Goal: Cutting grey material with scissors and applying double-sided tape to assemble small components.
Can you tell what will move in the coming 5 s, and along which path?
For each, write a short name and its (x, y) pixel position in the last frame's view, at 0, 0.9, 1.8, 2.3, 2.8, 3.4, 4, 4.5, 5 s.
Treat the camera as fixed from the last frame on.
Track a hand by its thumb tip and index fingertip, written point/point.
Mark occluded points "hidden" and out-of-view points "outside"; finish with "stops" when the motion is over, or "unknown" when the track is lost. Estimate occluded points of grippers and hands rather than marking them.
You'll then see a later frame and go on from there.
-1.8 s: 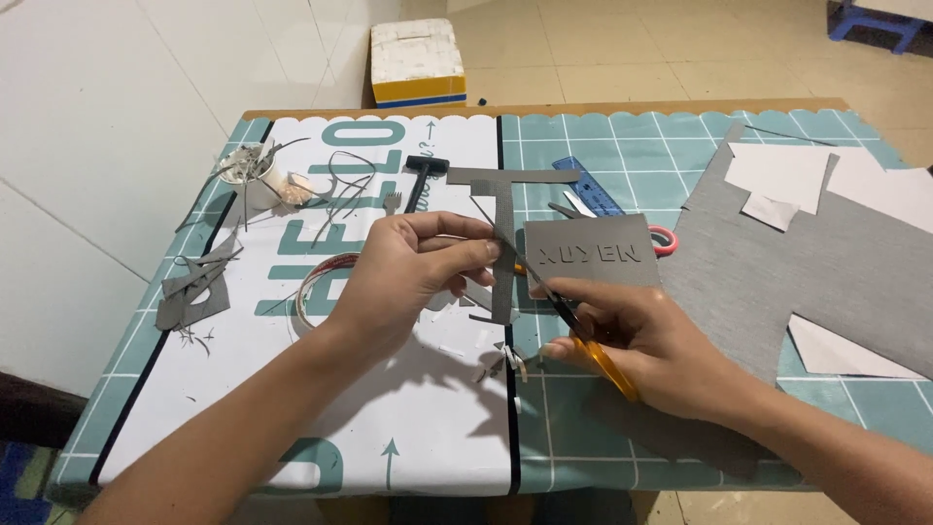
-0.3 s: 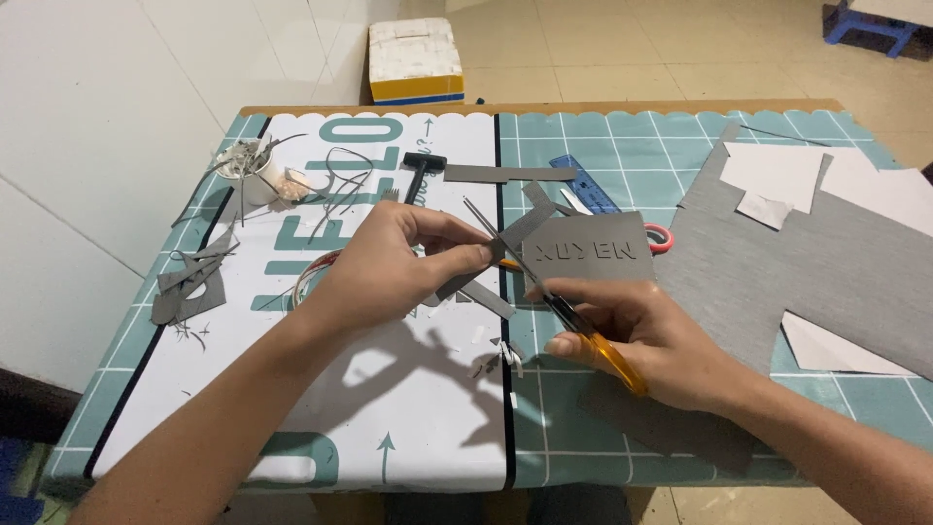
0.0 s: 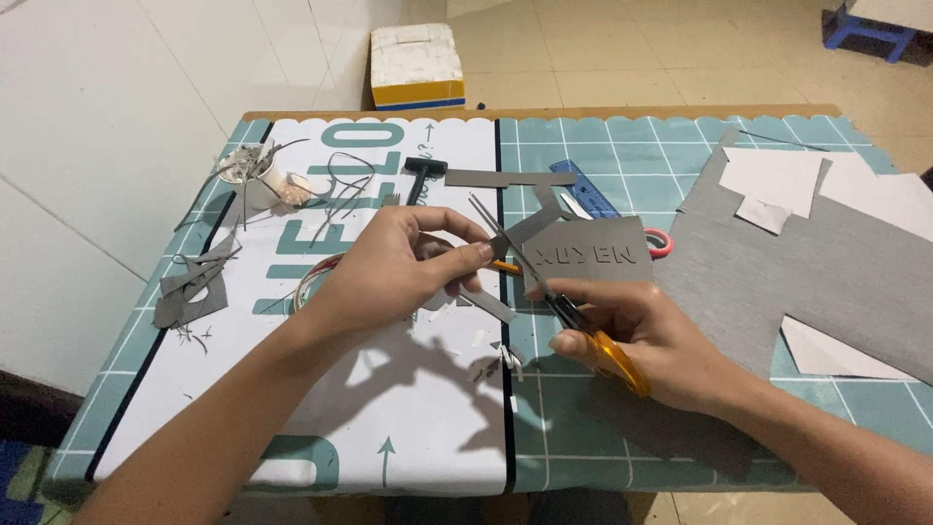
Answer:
grey strip with hooked ends: (503, 244) (465, 207) (485, 198) (487, 201) (502, 214) (504, 220) stops
left hand: (494, 249)/(493, 252) (429, 169)/(430, 171) (456, 195)/(450, 194) (461, 205)/(458, 209) (473, 218)/(472, 219) (474, 220)/(464, 229) (473, 223)/(468, 233) (476, 227)/(474, 222) (488, 241)/(482, 225)
right hand: (555, 338)/(526, 296) (576, 356)/(527, 318) (571, 340)/(529, 305) (559, 335)/(526, 289) (554, 343)/(526, 285) (552, 341)/(524, 284) (552, 345)/(525, 287) (550, 347)/(525, 285) (552, 337)/(523, 289)

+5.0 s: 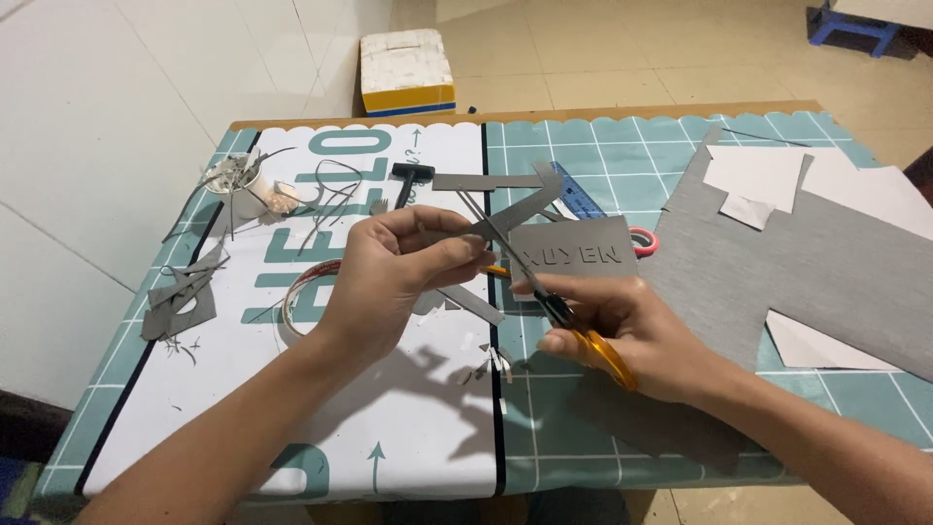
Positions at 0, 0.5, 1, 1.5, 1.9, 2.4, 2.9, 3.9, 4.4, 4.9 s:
orange-handled scissors: (545, 298) (542, 300) (544, 299) (550, 330) (540, 346) (550, 316) (551, 300) (539, 304) stops
grey strip with hooked ends: (488, 229) (492, 232) (492, 230) (472, 268) (466, 281) (459, 229) (470, 232) (479, 236) (483, 239) (487, 240)
left hand: (475, 247)/(469, 231) (475, 245)/(477, 230) (475, 246)/(478, 235) (439, 191)/(471, 237) (467, 275)/(469, 281) (449, 211)/(454, 215) (457, 229)/(462, 193) (468, 237)/(459, 217) (470, 246)/(422, 216) (468, 242)/(400, 228)
right hand: (541, 340)/(512, 293) (538, 347)/(510, 297) (534, 349)/(512, 294) (545, 376)/(510, 320) (542, 396)/(503, 348) (549, 363)/(510, 312) (548, 344)/(516, 293) (538, 346)/(503, 295) (533, 348)/(497, 292) (527, 352)/(501, 283)

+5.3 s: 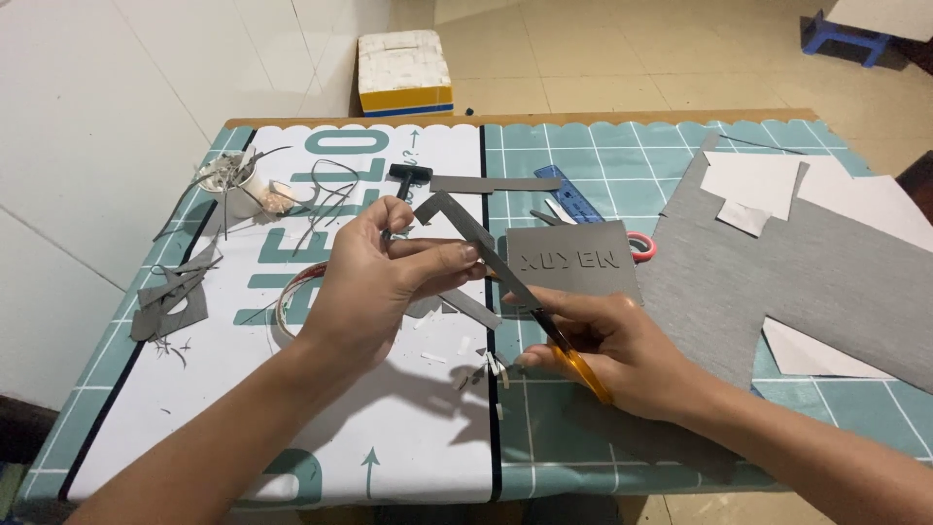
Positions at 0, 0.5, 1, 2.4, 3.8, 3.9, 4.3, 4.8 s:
orange-handled scissors: (539, 315) (538, 315) (598, 239) (588, 250) (588, 255) (590, 255) (582, 263) (564, 293)
grey strip with hooked ends: (485, 248) (486, 242) (523, 280) (503, 316) (486, 349) stops
tiny grey cut-out piece: hidden hidden hidden hidden (532, 288) (532, 289) (533, 296) (495, 266)
left hand: (468, 252)/(405, 230) (466, 247)/(408, 227) (507, 288)/(446, 264) (484, 314)/(438, 286) (522, 298)/(526, 295) (522, 299)/(527, 297) (523, 305)/(530, 305) (493, 266)/(496, 267)
right hand: (523, 358)/(498, 294) (523, 359)/(505, 281) (566, 292)/(559, 228) (557, 290)/(551, 233) (556, 295)/(551, 245) (554, 297)/(554, 239) (552, 299)/(545, 248) (537, 324)/(526, 293)

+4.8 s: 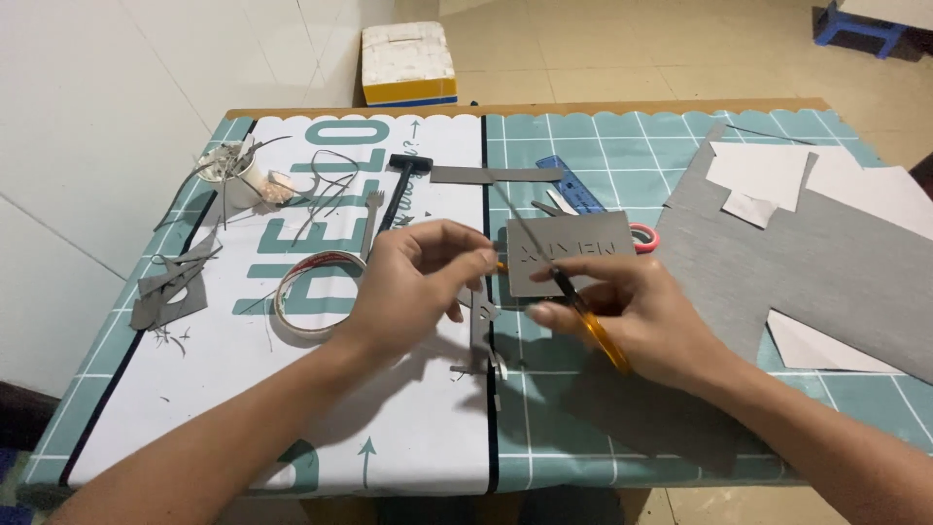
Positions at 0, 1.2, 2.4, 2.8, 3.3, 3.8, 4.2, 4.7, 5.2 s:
orange-handled scissors: (564, 283) (577, 254) (573, 258) (548, 300) stops
tiny grey cut-out piece: (494, 255) (492, 280) (514, 275) (497, 252) (496, 255) (493, 256) (491, 252) (481, 254) (487, 265)
left hand: (492, 256)/(495, 256) (497, 287)/(496, 296) (506, 284)/(515, 278) (481, 252)/(489, 256) (484, 253)/(492, 257) (484, 254)/(492, 256) (485, 251)/(492, 254) (472, 246)/(484, 252) (477, 262)/(489, 264)
right hand: (536, 314)/(526, 283) (543, 301)/(531, 257) (540, 299)/(528, 257) (520, 350)/(517, 311) (525, 348)/(514, 313) (524, 349)/(517, 321) stops

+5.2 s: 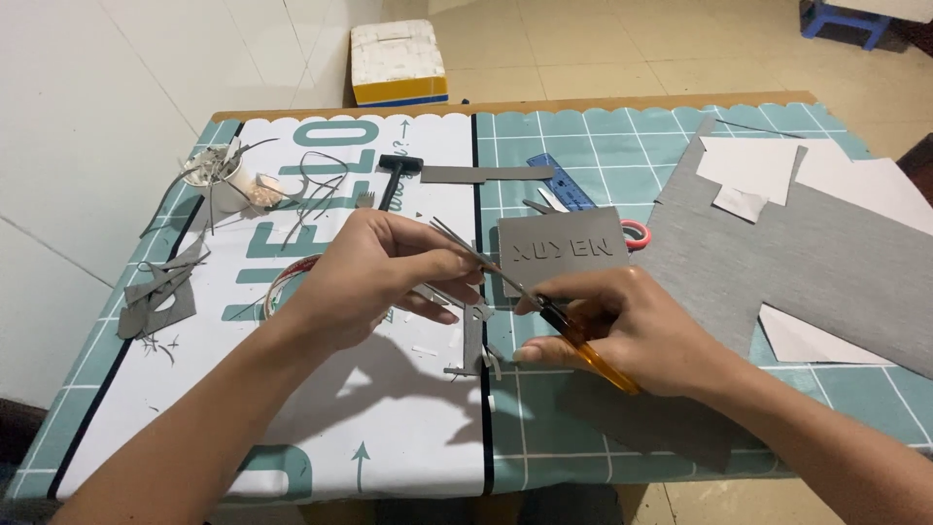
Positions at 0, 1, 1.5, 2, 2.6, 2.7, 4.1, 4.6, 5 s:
orange-handled scissors: (544, 306) (591, 242) (565, 266) (543, 299) (533, 299) stops
tiny grey cut-out piece: (480, 267) (525, 298) (521, 319) (483, 242) (493, 241) stops
left hand: (470, 264)/(482, 266) (513, 304)/(521, 300) (516, 326)/(517, 326) (479, 244)/(488, 240) (485, 243)/(493, 237) (487, 245)/(492, 241) stops
right hand: (519, 356)/(514, 325) (551, 306)/(552, 268) (536, 324)/(536, 293) (517, 324)/(512, 315) (508, 328)/(504, 306) (509, 333)/(504, 303) (506, 330)/(502, 308) stops

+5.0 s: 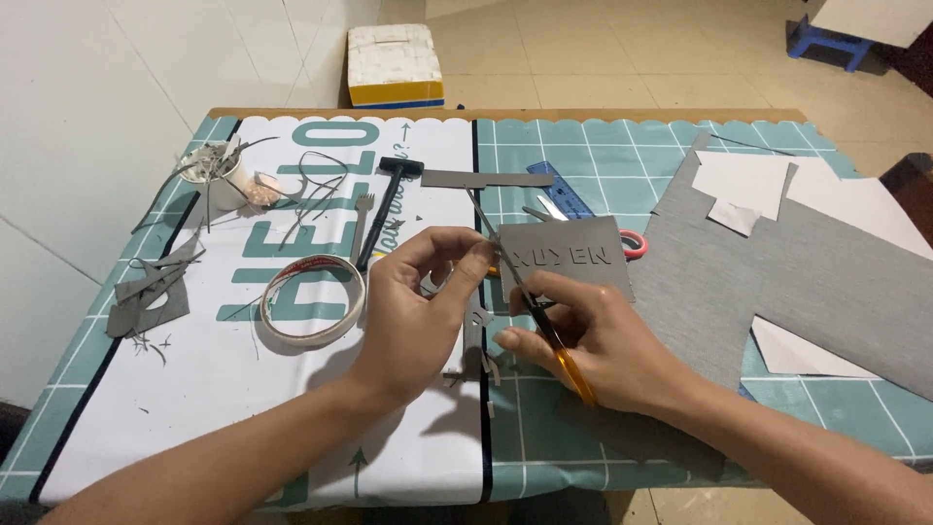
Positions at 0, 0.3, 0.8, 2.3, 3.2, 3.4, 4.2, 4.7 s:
orange-handled scissors: (532, 305) (570, 288) (620, 242) (680, 248) (666, 276) (666, 276) (666, 276) (674, 252)
tiny grey cut-out piece: (493, 246) (490, 237) (526, 278) (436, 341) stops
left hand: (485, 249)/(493, 249) (487, 241)/(491, 238) (522, 287)/(527, 288) (422, 328)/(428, 348) (351, 265)/(356, 252) (343, 230)/(338, 236) (250, 204)/(250, 219) (335, 187)/(324, 194)
right hand: (504, 336)/(502, 315) (523, 311)/(519, 284) (552, 291)/(558, 245) (645, 271)/(702, 246) (655, 205)/(673, 210) (606, 232)/(608, 233) (610, 193)/(601, 186) (700, 267)/(677, 225)

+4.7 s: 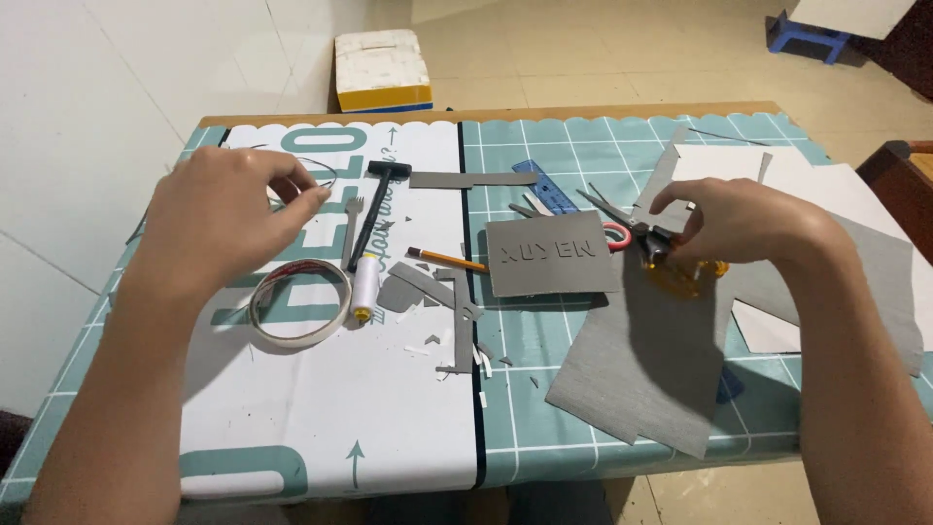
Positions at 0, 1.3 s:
orange-handled scissors: (650, 241) (506, 216)
roll of white double-sided tape: (300, 303) (489, 242)
left hand: (321, 191)/(309, 198) (468, 269)/(487, 273)
right hand: (679, 256)/(656, 216) (513, 248)/(513, 178)

